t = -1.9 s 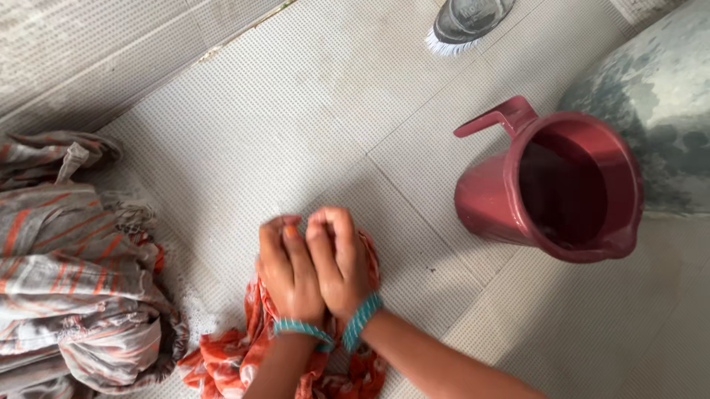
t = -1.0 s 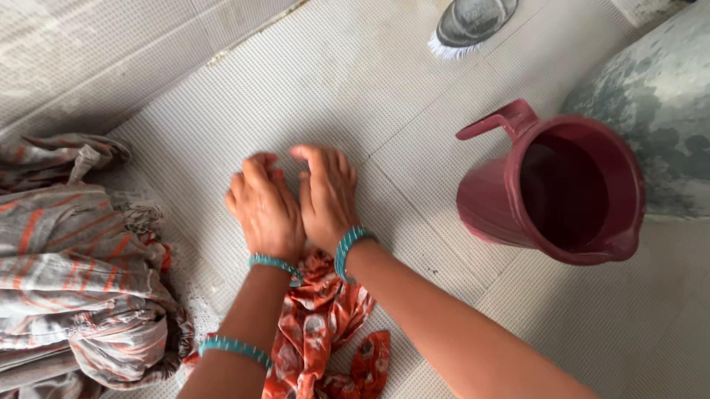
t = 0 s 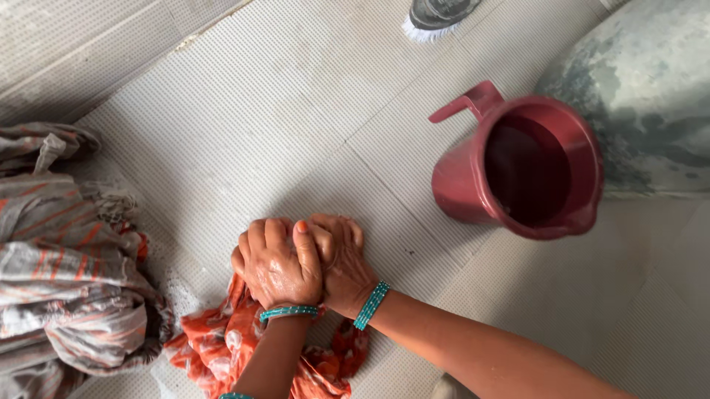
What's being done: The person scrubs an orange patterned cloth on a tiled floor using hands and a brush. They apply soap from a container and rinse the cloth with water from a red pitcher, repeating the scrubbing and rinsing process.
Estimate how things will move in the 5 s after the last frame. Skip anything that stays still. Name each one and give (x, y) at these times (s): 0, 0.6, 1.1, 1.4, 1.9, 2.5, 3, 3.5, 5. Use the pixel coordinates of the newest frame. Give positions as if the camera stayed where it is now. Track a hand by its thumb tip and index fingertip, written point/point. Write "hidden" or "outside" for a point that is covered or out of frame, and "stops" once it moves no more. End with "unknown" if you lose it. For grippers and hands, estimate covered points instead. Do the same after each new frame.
orange patterned cloth: (277, 327) (280, 308) (271, 323) (221, 333) (149, 297) hidden (284, 140) (297, 190) (313, 194)
left hand: (305, 226)/(290, 232) (286, 201)/(283, 211) (296, 211)/(284, 218) (204, 89)/(260, 105) unknown
right hand: (298, 268)/(304, 227) (290, 274)/(293, 209) (270, 262)/(271, 183) (270, 272)/(252, 112) (315, 296)/(315, 199) outside (448, 174)/(442, 159) (451, 111)/(455, 135) (393, 261)/(379, 275)

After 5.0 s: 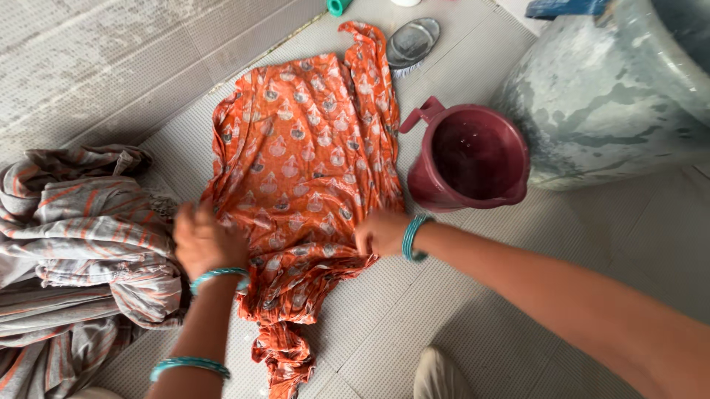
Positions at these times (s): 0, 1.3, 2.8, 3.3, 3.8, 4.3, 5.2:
orange patterned cloth: (305, 188) (300, 181) (308, 189) (308, 206) (309, 225) (297, 233) (303, 236)
left hand: (240, 225)/(204, 200) (302, 243)/(227, 202) (308, 248)/(279, 209) (297, 236)/(254, 204) (278, 227)/(231, 199) (201, 178)/(186, 178) (239, 149)/(243, 162)
right hand: (374, 243)/(363, 255) (272, 171)/(267, 146) (291, 134)/(318, 91) (271, 158)/(279, 145) (272, 174)/(269, 126) (283, 150)/(280, 133) (252, 139)/(260, 149)

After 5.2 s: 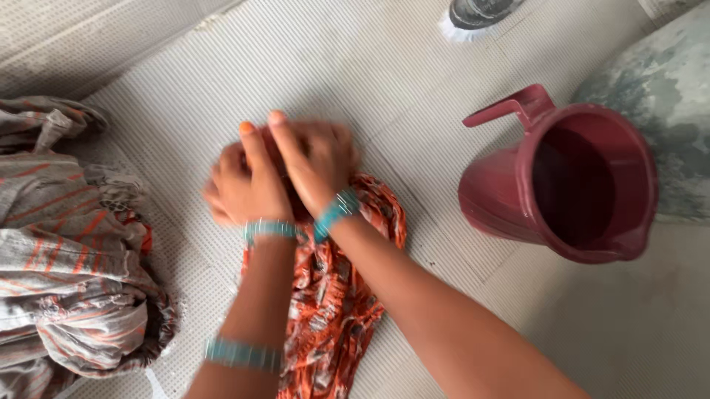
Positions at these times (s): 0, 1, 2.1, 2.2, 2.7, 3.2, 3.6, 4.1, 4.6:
orange patterned cloth: (327, 260) (320, 272) (310, 281) (306, 299) (315, 291) (307, 286) (304, 342) (300, 319) (301, 300)
left hand: (250, 130)/(253, 146) (277, 157)/(284, 167) (259, 192)/(282, 207) (282, 210)/(294, 216) (259, 180)/(264, 197) (263, 158)/(245, 162) (272, 241)/(269, 231) (253, 215)/(251, 217) (254, 170)/(247, 174)
right hand: (272, 119)/(280, 133) (283, 154)/(290, 162) (289, 183)/(302, 204) (297, 224)/(305, 233) (282, 170)/(302, 182) (280, 164)/(286, 161) (296, 254)/(301, 263) (281, 211)/(298, 240) (271, 170)/(283, 175)

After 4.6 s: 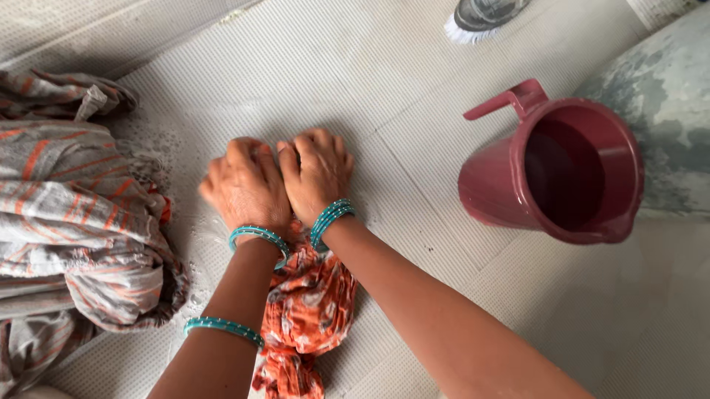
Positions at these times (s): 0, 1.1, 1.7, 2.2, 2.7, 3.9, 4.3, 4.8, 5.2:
orange patterned cloth: (305, 272) (301, 323) (302, 285) (308, 286) (317, 260) (317, 218) (312, 219) (299, 220) (306, 204)
left hand: (265, 146)/(258, 150) (331, 261)/(303, 250) (324, 222)/(317, 233) (306, 200)/(305, 211) (240, 164)/(261, 192) (210, 92)/(207, 90) (278, 159)/(209, 124) (222, 134)/(187, 139) (162, 128)/(147, 142)
right hand: (281, 145)/(292, 153) (314, 295)/(326, 241) (304, 271)/(323, 224) (301, 280)/(317, 216) (344, 188)/(359, 174) (430, 85)/(436, 83) (326, 181)/(350, 129) (309, 196)/(333, 133) (355, 148)/(359, 125)

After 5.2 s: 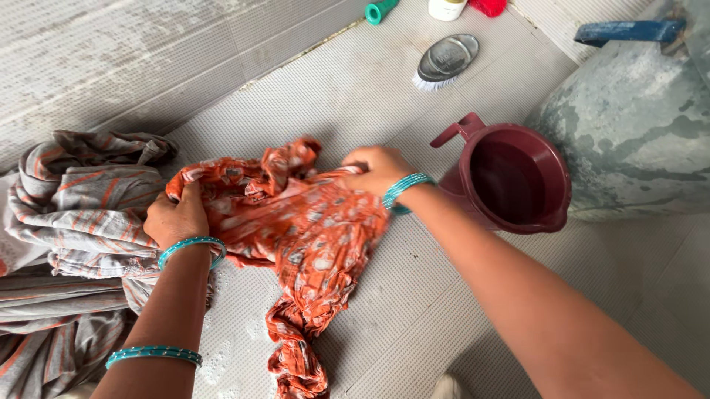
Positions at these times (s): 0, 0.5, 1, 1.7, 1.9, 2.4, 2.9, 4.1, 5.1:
orange patterned cloth: (305, 233) (301, 238) (327, 213) (309, 213) (305, 215) (300, 234) (314, 202) (177, 171) (132, 91)
left hand: (191, 180)/(179, 191) (188, 163)/(192, 159) (243, 144)/(202, 138) (199, 199)/(200, 190) (217, 208)/(214, 198) (277, 177)/(280, 159) (265, 185)/(261, 183) outside unknown
right hand: (341, 185)/(344, 167) (309, 189)/(333, 145) (350, 135)/(358, 119) (402, 146)/(393, 125) (385, 158)/(383, 140) (293, 186)/(269, 157) (377, 67)/(373, 38) (291, 135)/(251, 85) (351, 153)/(368, 123)

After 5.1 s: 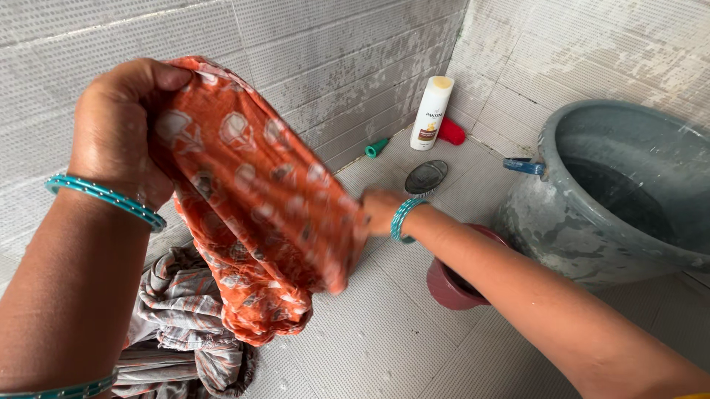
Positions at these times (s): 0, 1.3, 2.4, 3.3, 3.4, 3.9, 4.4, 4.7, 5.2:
orange patterned cloth: (261, 199) (331, 298) (344, 278) (317, 281) (315, 281) (317, 288) (329, 297) (333, 291) (334, 289)
left hand: (176, 72)/(194, 73) (221, 325)/(220, 304) (315, 257)/(296, 244) (279, 317)/(296, 274) (268, 322)/(292, 281) (260, 331)/(284, 296) (278, 380)/(288, 372) (282, 256)/(279, 250) (281, 233)/(280, 235)
right hand: (358, 233)/(367, 216) (321, 239)/(313, 216) (392, 229)/(400, 225) (378, 307)/(366, 282) (378, 307)/(369, 294) (384, 319)/(375, 301) (407, 352)/(395, 347) (377, 250)/(373, 243) (374, 229)/(377, 213)

